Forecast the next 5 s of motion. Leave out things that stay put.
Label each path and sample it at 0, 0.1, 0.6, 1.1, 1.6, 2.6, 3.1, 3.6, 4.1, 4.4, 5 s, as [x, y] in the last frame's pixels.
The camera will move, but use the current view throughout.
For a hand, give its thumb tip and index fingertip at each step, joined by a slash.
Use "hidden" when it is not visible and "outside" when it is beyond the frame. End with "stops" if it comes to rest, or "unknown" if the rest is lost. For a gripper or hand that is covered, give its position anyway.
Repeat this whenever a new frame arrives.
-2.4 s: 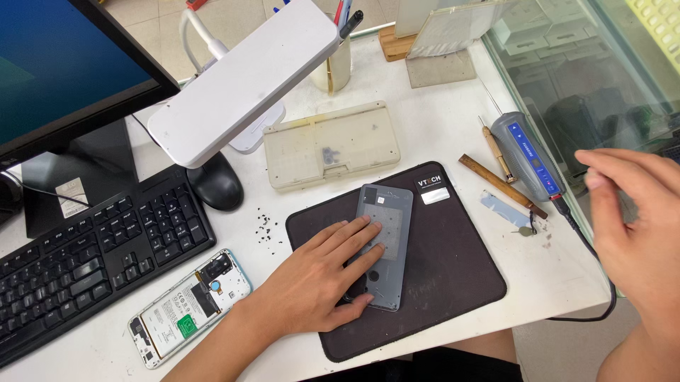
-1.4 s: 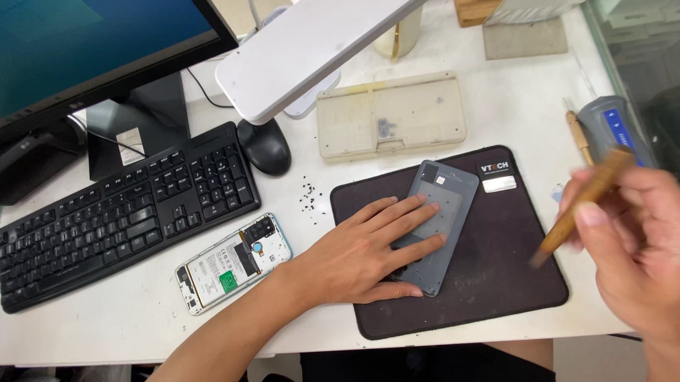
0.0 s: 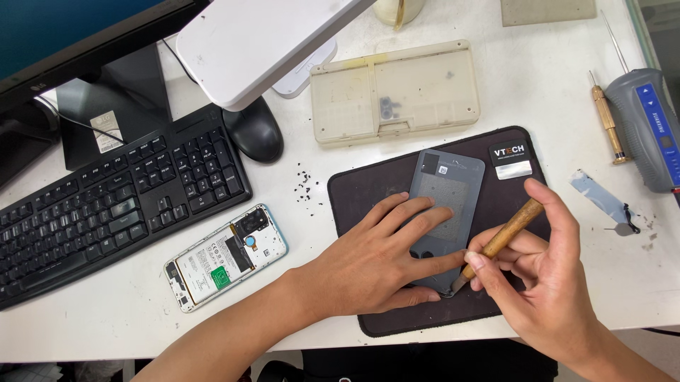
gray phone back cover: [440, 223] [436, 225] [425, 230] [411, 244] [413, 267] [440, 233] [430, 233] [449, 227] stops
wooden-handled scraper: [497, 244] [501, 246] [526, 265] [553, 272] [581, 272] [567, 227] [548, 273] [536, 282] [520, 280] stops
left hand: [435, 306]/[459, 263] [436, 308]/[463, 261] [434, 312]/[473, 270] [425, 331]/[465, 259] [442, 292]/[411, 215] [431, 331]/[446, 268] [451, 277]/[388, 225] [446, 268]/[417, 246] [447, 270]/[417, 244] [453, 272]/[418, 250] [449, 272]/[420, 245]
right hand: [479, 263]/[533, 183] [483, 264]/[537, 187] [501, 274]/[574, 216] [526, 276]/[628, 228] [533, 269]/[659, 227] [535, 248]/[620, 158] [514, 286]/[610, 221] [503, 291]/[580, 237] [490, 294]/[559, 238] [486, 293]/[557, 238] [484, 290]/[552, 235]

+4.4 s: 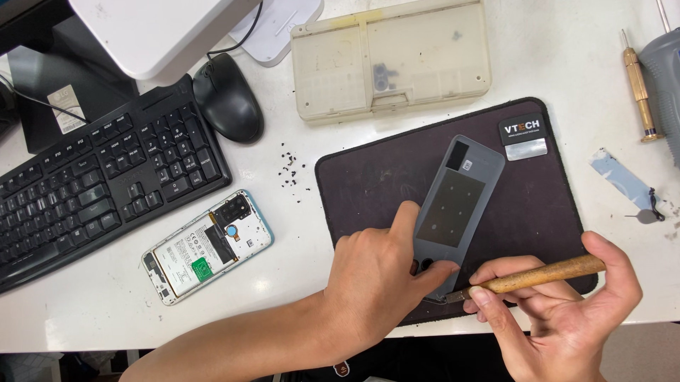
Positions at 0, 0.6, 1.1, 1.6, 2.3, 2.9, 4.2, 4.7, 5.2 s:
left hand: [452, 269]/[415, 244] [448, 269]/[417, 238] [449, 271]/[421, 231] [447, 269]/[419, 239] stops
right hand: [487, 289]/[573, 235] [485, 286]/[568, 231] [487, 285]/[577, 224] [482, 288]/[568, 233] [482, 286]/[563, 230] [481, 285]/[562, 225] [478, 288]/[552, 231] [477, 290]/[551, 234] [480, 286]/[558, 232]

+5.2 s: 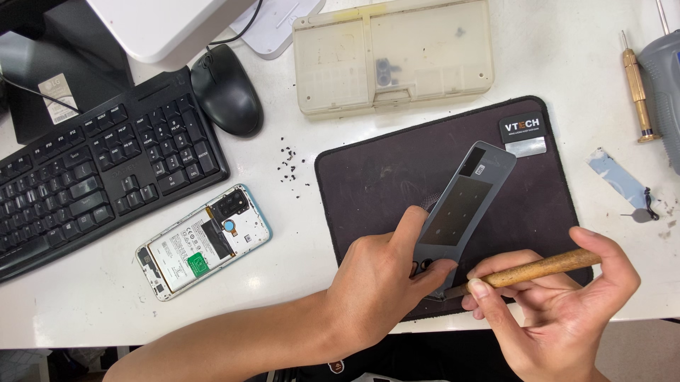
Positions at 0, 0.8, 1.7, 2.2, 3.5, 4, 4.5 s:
gray phone back cover: [455, 222] [456, 223] [453, 221] [454, 222] [441, 204] stops
wooden-handled scraper: [523, 274] [513, 274] [519, 268] [514, 270] [478, 300] [463, 315] [457, 303]
left hand: [450, 268]/[423, 235] [451, 268]/[423, 238] [451, 266]/[419, 242] [453, 267]/[422, 240] [458, 249]/[419, 224] [451, 246]/[419, 223] [455, 259]/[420, 217]
right hand: [482, 283]/[563, 230] [479, 288]/[547, 231] [484, 281]/[562, 222] [478, 284]/[548, 224] [469, 303]/[472, 271] [459, 287]/[462, 268] [444, 296]/[467, 277]

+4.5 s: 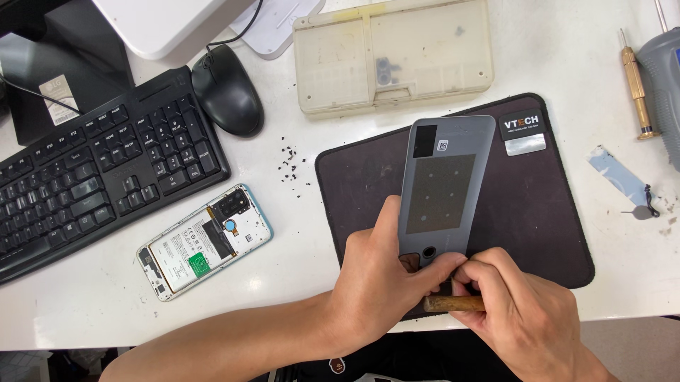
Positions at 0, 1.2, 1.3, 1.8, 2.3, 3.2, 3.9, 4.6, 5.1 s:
gray phone back cover: [439, 205] [446, 203] [450, 198] [421, 234] [430, 235] [416, 251] [404, 256] [394, 245] [394, 245]
wooden-handled scraper: [459, 303] [485, 277] [377, 225] [591, 167] [591, 266] [585, 282] [556, 226] [544, 213] [531, 211]
left hand: [457, 258]/[422, 216] [455, 261]/[429, 227] [446, 266]/[418, 260] [391, 292]/[368, 211] [385, 327]/[462, 283] [430, 332]/[471, 282] [436, 279]/[455, 257] [424, 324]/[460, 260] [426, 322]/[462, 262]
right hand: [446, 296]/[469, 278] [453, 254]/[453, 235] [387, 228]/[379, 211] [576, 132]/[490, 163] [540, 285]/[550, 248] [537, 292]/[647, 235] [529, 256]/[596, 167] [521, 245]/[582, 152] [511, 246]/[558, 152]

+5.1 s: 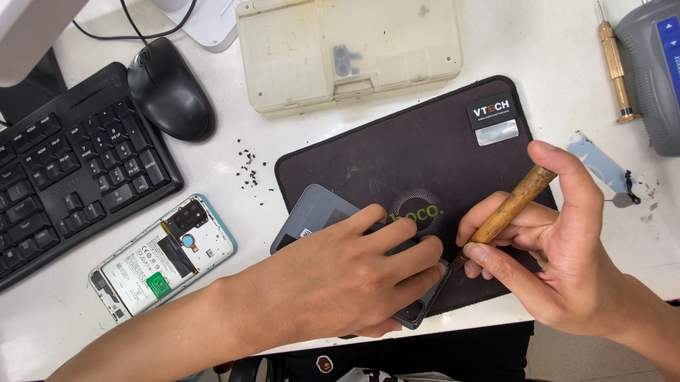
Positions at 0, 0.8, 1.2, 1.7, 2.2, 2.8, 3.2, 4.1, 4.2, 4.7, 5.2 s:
wooden-handled scraper: [505, 214] [495, 222] [493, 223] [517, 222] [508, 227] [511, 228] [517, 228] [516, 229] [514, 233] [513, 228] [509, 229]
left hand: [398, 339]/[434, 272] [394, 326]/[436, 268] [395, 322]/[437, 267] [390, 333]/[436, 271] [396, 318]/[436, 268] [394, 327]/[435, 269] [394, 337]/[438, 273] [391, 334]/[434, 270] stops
right hand: [485, 250]/[533, 150] [476, 255]/[514, 159] [474, 254]/[506, 162] [489, 250]/[555, 159] [479, 255]/[538, 172] [481, 253]/[538, 172] [483, 253]/[546, 176] [485, 254]/[545, 179] [484, 254]/[542, 186] [482, 251]/[543, 173] [480, 252]/[535, 173]

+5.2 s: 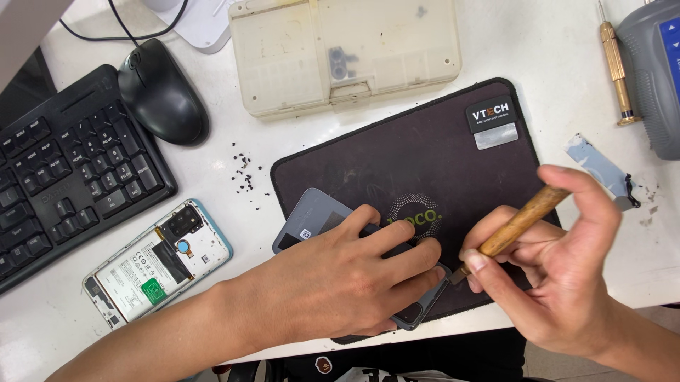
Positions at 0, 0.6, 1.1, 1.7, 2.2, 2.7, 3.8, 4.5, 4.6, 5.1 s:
wooden-handled scraper: [510, 231] [499, 230] [549, 238] [474, 306] [457, 302] [516, 287] [522, 159] [543, 238] stops
left hand: [387, 339]/[435, 273] [385, 339]/[437, 273] [390, 338]/[437, 273] [393, 340]/[431, 278] [396, 340]/[425, 279] [393, 343]/[434, 280] [397, 343]/[436, 278] [403, 304]/[414, 277] [401, 310]/[399, 283] [403, 308]/[390, 285]
right hand: [480, 254]/[537, 175] [471, 261]/[520, 173] [531, 265]/[568, 157] [463, 297]/[460, 275] [459, 303]/[468, 279] [501, 284]/[514, 272] [485, 168]/[423, 182] [497, 263]/[633, 175] [495, 262]/[621, 172] [492, 259]/[603, 183]

